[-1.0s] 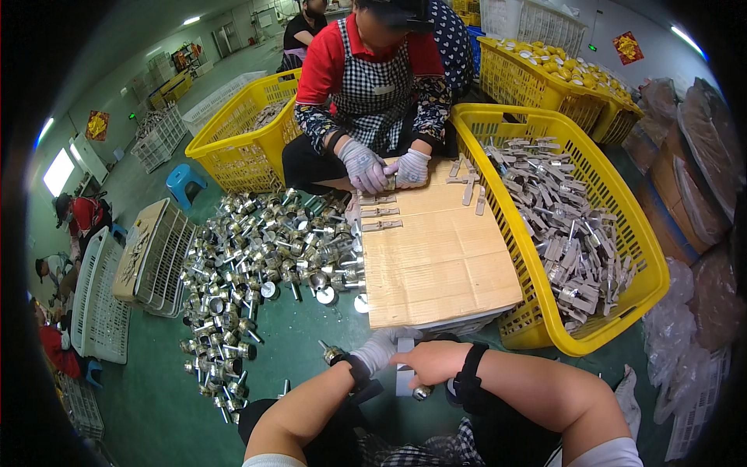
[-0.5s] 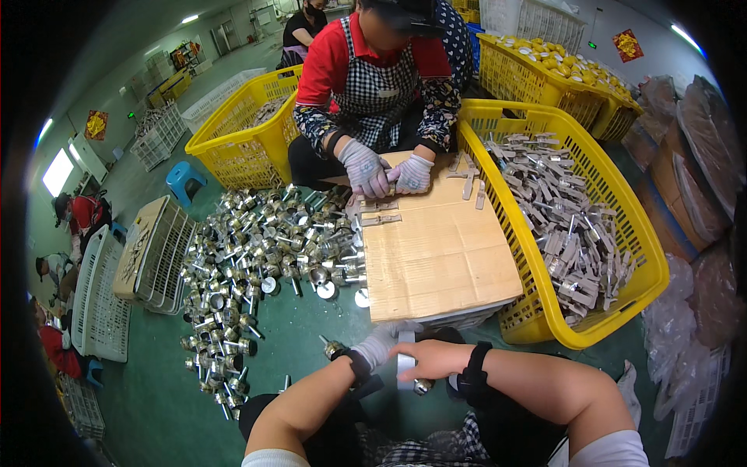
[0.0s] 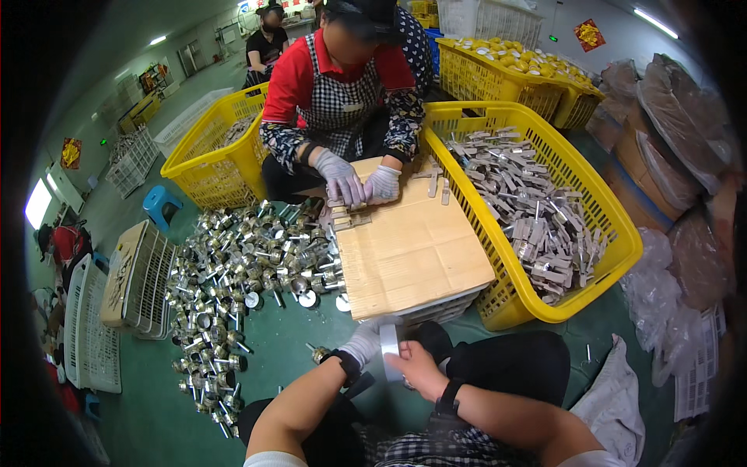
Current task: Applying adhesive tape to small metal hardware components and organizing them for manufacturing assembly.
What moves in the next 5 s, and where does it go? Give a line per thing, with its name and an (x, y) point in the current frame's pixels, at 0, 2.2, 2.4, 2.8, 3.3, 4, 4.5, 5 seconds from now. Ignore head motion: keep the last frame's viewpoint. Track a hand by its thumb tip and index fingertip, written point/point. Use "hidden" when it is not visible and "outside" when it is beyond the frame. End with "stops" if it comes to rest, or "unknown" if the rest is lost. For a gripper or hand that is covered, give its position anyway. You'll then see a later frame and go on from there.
left hand: (401, 342)/(402, 323) (388, 337)/(397, 324) (394, 347)/(399, 326) (388, 322)/(395, 322) (396, 334)/(403, 330) (396, 339)/(403, 330) (394, 337)/(402, 330) (399, 349)/(403, 332)
right hand: (387, 355)/(398, 346) (386, 348)/(388, 362) (387, 348)/(387, 364) (382, 353)/(380, 363) (385, 355)/(382, 365) stops

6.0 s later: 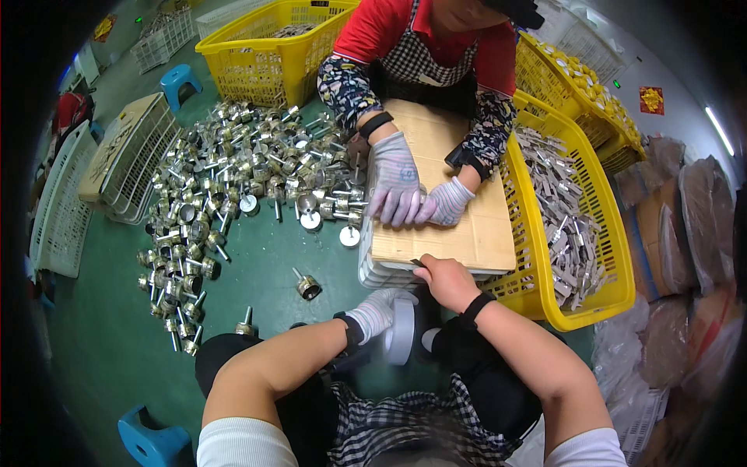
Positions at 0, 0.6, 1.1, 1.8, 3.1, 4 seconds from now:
roll of silver-grey tape: (400, 332) (403, 331) (397, 379) (431, 260) (385, 204) (401, 211)
small metal cutter blade: (418, 263) (412, 273) hidden hidden (293, 399) (322, 425)
left hand: (409, 314)/(417, 303) (410, 313)/(419, 305) (400, 358)/(411, 351) (441, 258)/(452, 238) (381, 162)/(390, 150) (401, 169)/(409, 160)
right hand: (418, 271)/(428, 276) (420, 280)/(427, 282) (426, 281)/(426, 282) (380, 296)/(379, 284) (309, 389)/(296, 382) (339, 409)/(313, 395)

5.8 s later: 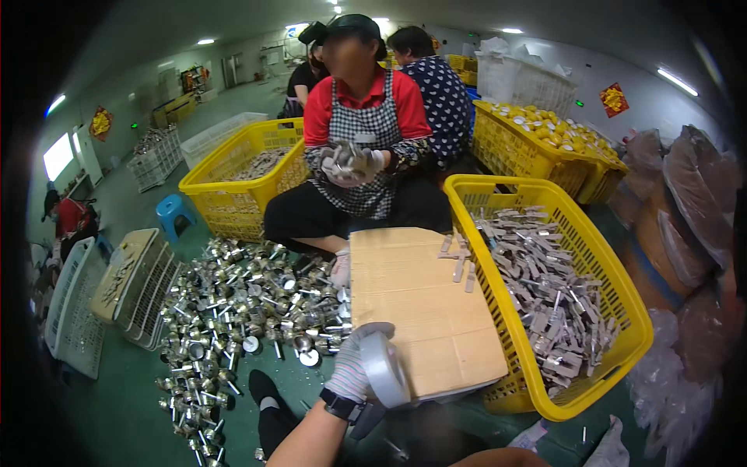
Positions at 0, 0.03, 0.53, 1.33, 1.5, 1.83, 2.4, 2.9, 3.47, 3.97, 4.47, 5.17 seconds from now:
roll of silver-grey tape: (384, 369) (383, 370) (376, 368) (376, 370) (375, 371) (377, 368) (383, 355) (391, 351) (391, 341) (390, 348) (378, 402) (385, 438)
small metal cutter blade: hidden hidden hidden hidden hidden hidden outside outside (376, 403) (420, 323) (396, 420) (399, 430)
left hand: (388, 347)/(385, 330) (389, 348)/(385, 330) (382, 346)/(378, 327) (375, 341)/(376, 328) (379, 346)/(377, 330) (388, 347)/(379, 328) (374, 329)/(380, 318) (390, 327)/(390, 314) (376, 319)/(383, 307) (392, 331)/(390, 313) (387, 377)/(395, 377) (380, 406)/(393, 405)
right hand: outside outside outside outside outside outside outside outside outside (393, 333)/(407, 330) (379, 438)/(376, 426) (384, 442)/(386, 449)

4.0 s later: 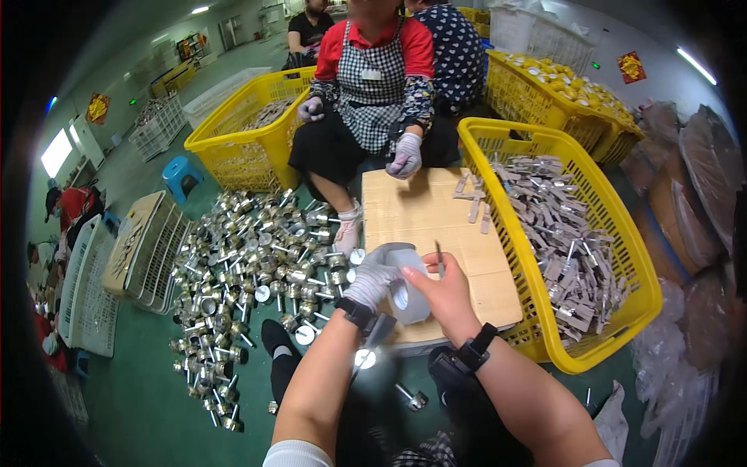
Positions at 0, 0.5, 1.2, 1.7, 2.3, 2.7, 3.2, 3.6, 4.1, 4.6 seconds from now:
roll of silver-grey tape: (407, 286) (394, 343) (400, 383) (404, 389) (397, 385) (397, 383) (423, 371) (432, 367) (419, 380) (413, 384)
small metal cutter blade: (439, 259) (412, 363) (416, 375) (413, 376) (337, 459) outside outside outside hidden hidden
left hand: (410, 269)/(407, 251) (404, 317)/(412, 318) (396, 350)/(409, 348) (410, 376)/(414, 362) (402, 359)/(406, 357) (401, 361)/(406, 356) (417, 340)/(421, 340) (425, 342)/(429, 336) (409, 362)/(425, 352) (420, 368)/(422, 356)
right hand: (411, 269)/(426, 267) (395, 382)/(392, 370) (400, 387)/(401, 395) (401, 393)/(406, 400) (364, 451)/(363, 446) (311, 463)/(302, 449) outside outside/(290, 465) outside outside

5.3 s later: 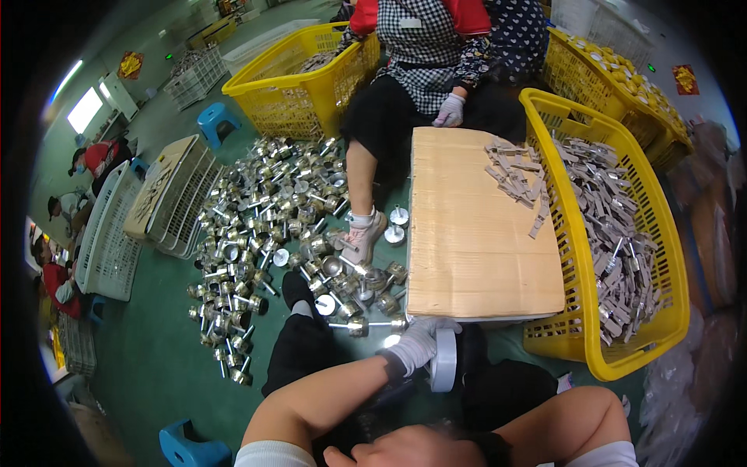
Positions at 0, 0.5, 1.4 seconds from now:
left hand: (452, 341)/(458, 331) (458, 334)/(468, 324) (459, 320)/(466, 321)
right hand: outside/(343, 464) outside/(347, 453) outside/(351, 451)

